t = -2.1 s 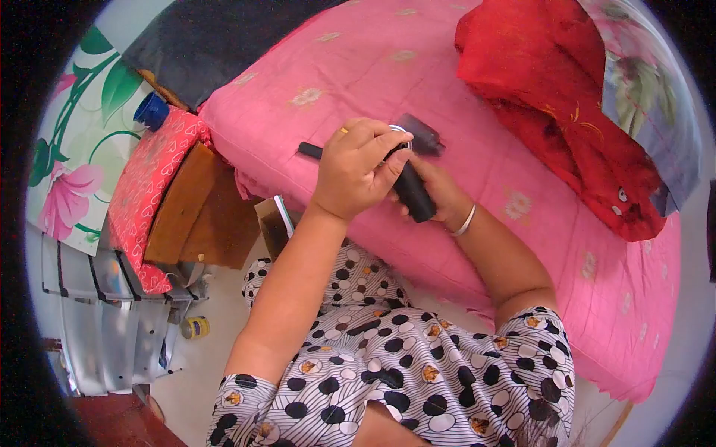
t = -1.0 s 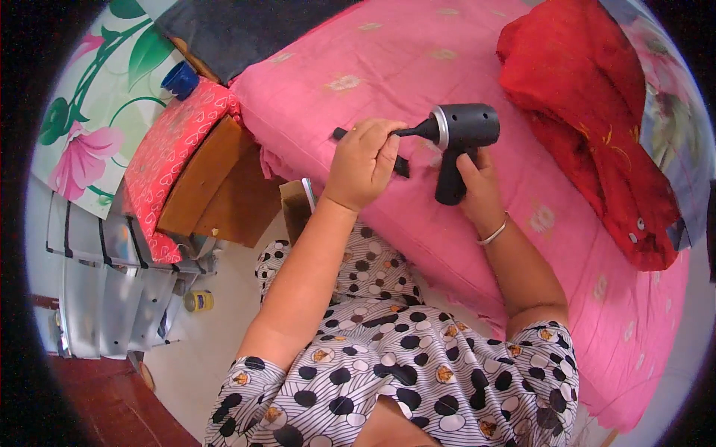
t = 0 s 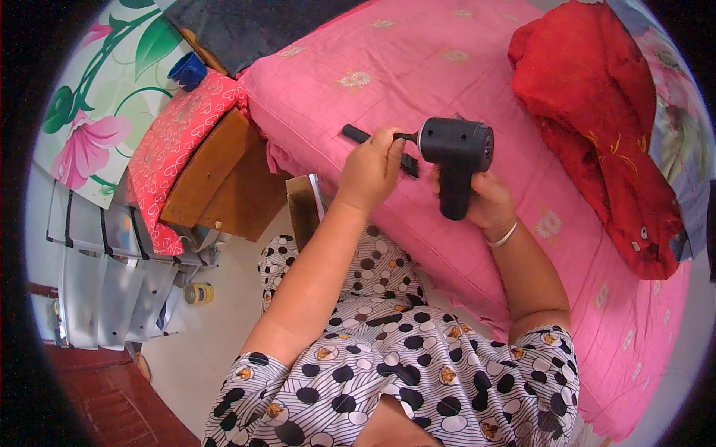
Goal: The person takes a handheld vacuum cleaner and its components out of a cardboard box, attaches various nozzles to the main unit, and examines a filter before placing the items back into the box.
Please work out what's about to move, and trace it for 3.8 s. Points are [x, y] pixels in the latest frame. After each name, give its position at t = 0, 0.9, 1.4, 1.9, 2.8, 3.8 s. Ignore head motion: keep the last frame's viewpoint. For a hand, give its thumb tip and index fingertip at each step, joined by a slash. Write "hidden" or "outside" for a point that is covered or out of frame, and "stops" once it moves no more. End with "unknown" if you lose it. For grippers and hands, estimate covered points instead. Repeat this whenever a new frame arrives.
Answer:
black handheld vacuum body: [456, 151] [450, 155] [452, 153] [451, 148] [451, 147] [440, 159]
left hand: [400, 140]/[401, 136] [405, 142]/[405, 137] [406, 147]/[405, 141] [405, 149]/[400, 148] [404, 148]/[401, 146] [391, 170]/[392, 161]
right hand: [481, 174]/[440, 154] [470, 184]/[442, 154] [472, 174]/[445, 149] [480, 157]/[441, 152] [474, 158]/[441, 151] [470, 163]/[432, 168]

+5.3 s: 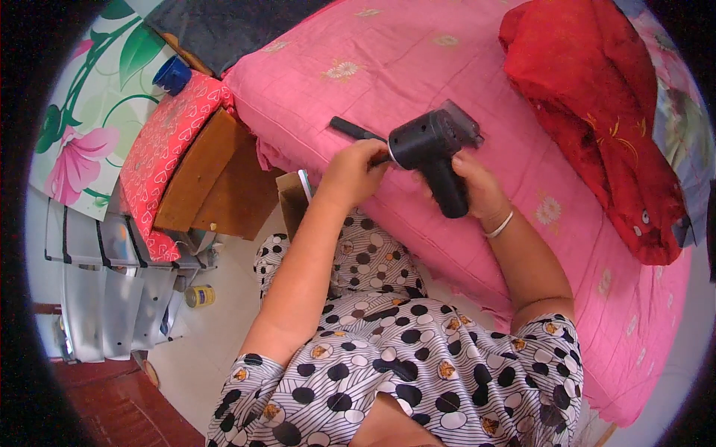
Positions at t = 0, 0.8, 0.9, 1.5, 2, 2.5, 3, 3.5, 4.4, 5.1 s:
black handheld vacuum body: [427, 146] [529, 103] [530, 104] [526, 94] [529, 91] [483, 103] [474, 110] [484, 107] [485, 109] [474, 114]
translucent dust cup: [463, 123] [463, 123] [463, 123] [475, 111] [467, 100] [468, 116] [456, 119] [460, 114] [458, 114] [436, 124]
left hand: [386, 163]/[389, 151] [422, 120]/[424, 97] [449, 119]/[455, 93] [474, 120]/[476, 91] [485, 113]/[490, 73] [487, 129]/[489, 89] [486, 129]/[483, 93] [489, 124]/[484, 91] [489, 121]/[485, 83] [390, 107]/[386, 87]
right hand: [452, 161]/[422, 152] [547, 108]/[530, 108] [552, 110]/[535, 110] [558, 100]/[543, 97] [563, 106]/[548, 98] [518, 116]/[510, 101] [509, 125]/[502, 106] [511, 116]/[504, 111] [508, 113]/[496, 117] [491, 118]/[486, 122]

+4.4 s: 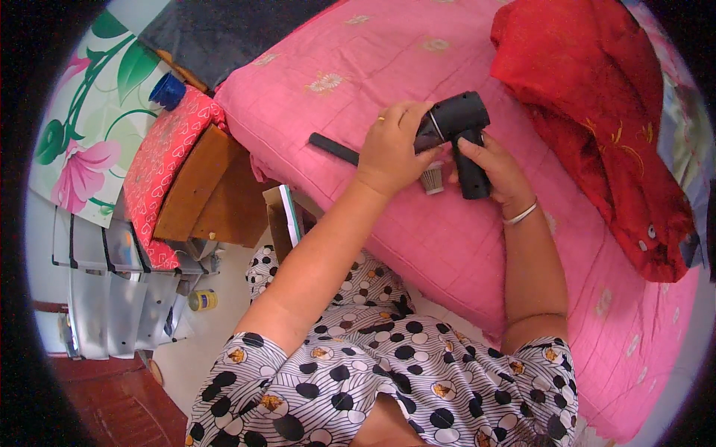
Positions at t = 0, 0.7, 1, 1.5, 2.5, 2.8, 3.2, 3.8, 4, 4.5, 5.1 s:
black handheld vacuum body: [462, 123] [455, 127] [459, 130] [455, 150] stops
translucent dust cup: [425, 133] [410, 142] [412, 146] [409, 168] stops
green and white cardboard box: [283, 218] [283, 218] [283, 218] [214, 233] [156, 300] [161, 291] [151, 280] [166, 244] [170, 236] [180, 229] [180, 226]
left hand: [440, 147]/[429, 103] [330, 141]/[327, 118] [253, 210]/[241, 199] [210, 228]/[211, 228] [141, 282]/[151, 278] [146, 279]/[156, 274] [167, 312]/[160, 294] [169, 270]/[171, 257] [171, 263]/[171, 248] [177, 253]/[180, 239] [174, 251]/[180, 238]
right hand: [460, 137]/[450, 141] [451, 140]/[452, 144] [433, 146]/[449, 140] [386, 167]/[398, 142] [170, 311]/[177, 286] [175, 308]/[180, 286] [163, 307]/[165, 290] [179, 256]/[182, 245] [184, 253]/[190, 235] [194, 245]/[200, 227] [197, 247]/[203, 229]

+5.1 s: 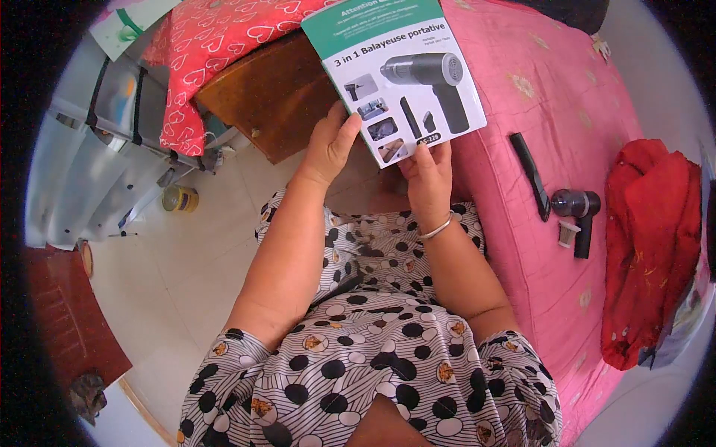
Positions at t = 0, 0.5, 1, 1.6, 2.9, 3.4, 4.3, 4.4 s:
right hand: [416, 145]/[427, 122] [412, 148]/[428, 123] [409, 150]/[428, 122] stops

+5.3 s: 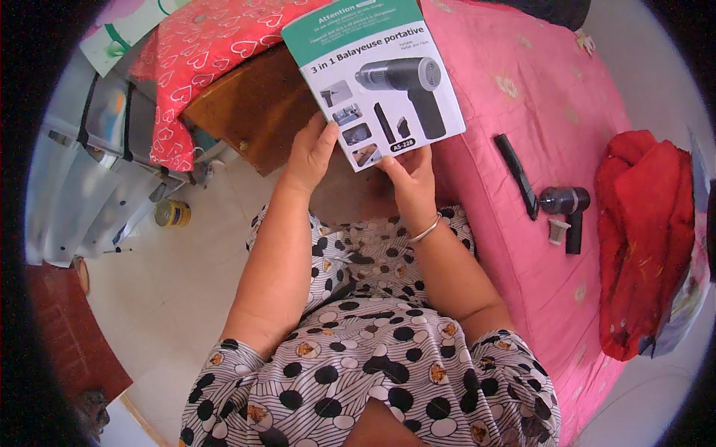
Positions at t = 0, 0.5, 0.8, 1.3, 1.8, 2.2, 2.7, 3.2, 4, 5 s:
green and white cardboard box: [383, 92] [357, 87] [373, 95] [415, 103] [415, 103] [412, 107] [394, 117] [394, 131] [383, 132] [378, 132]
left hand: [334, 122]/[338, 108] [323, 123]/[313, 104] [348, 134]/[320, 107] [385, 153]/[389, 130] [375, 137]/[352, 94] [376, 142]/[350, 101] [355, 149]/[334, 113] [323, 128]/[329, 135] [337, 131]/[351, 141] [331, 130]/[346, 140]
right hand: [381, 160]/[406, 126] [385, 152]/[445, 120] [344, 179]/[392, 116] [420, 137]/[436, 118] [455, 135]/[438, 115] [466, 140]/[436, 120] [457, 145]/[418, 126] [414, 169]/[406, 137] [382, 200]/[398, 129] [379, 200]/[396, 127]

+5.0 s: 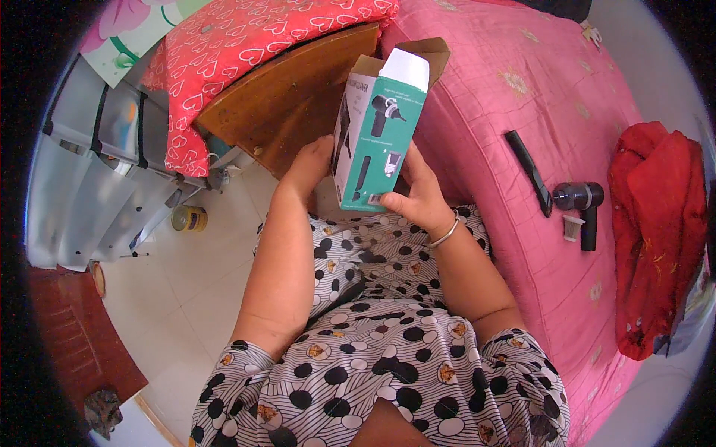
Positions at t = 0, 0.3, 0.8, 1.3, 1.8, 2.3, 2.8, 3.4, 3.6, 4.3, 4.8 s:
green and white cardboard box: [377, 136] [375, 137] [373, 140] [374, 139] [374, 138] [374, 142] [374, 144] [374, 143] [375, 143] [389, 135] [523, 181]
left hand: [333, 136]/[348, 145] [333, 139]/[348, 146] [332, 138]/[349, 145] [333, 137]/[350, 142] [333, 136]/[349, 140] [333, 139]/[351, 145] [329, 142]/[346, 148] [330, 141]/[347, 148] [330, 142]/[347, 146] [337, 131]/[349, 135] [446, 194]/[430, 167]

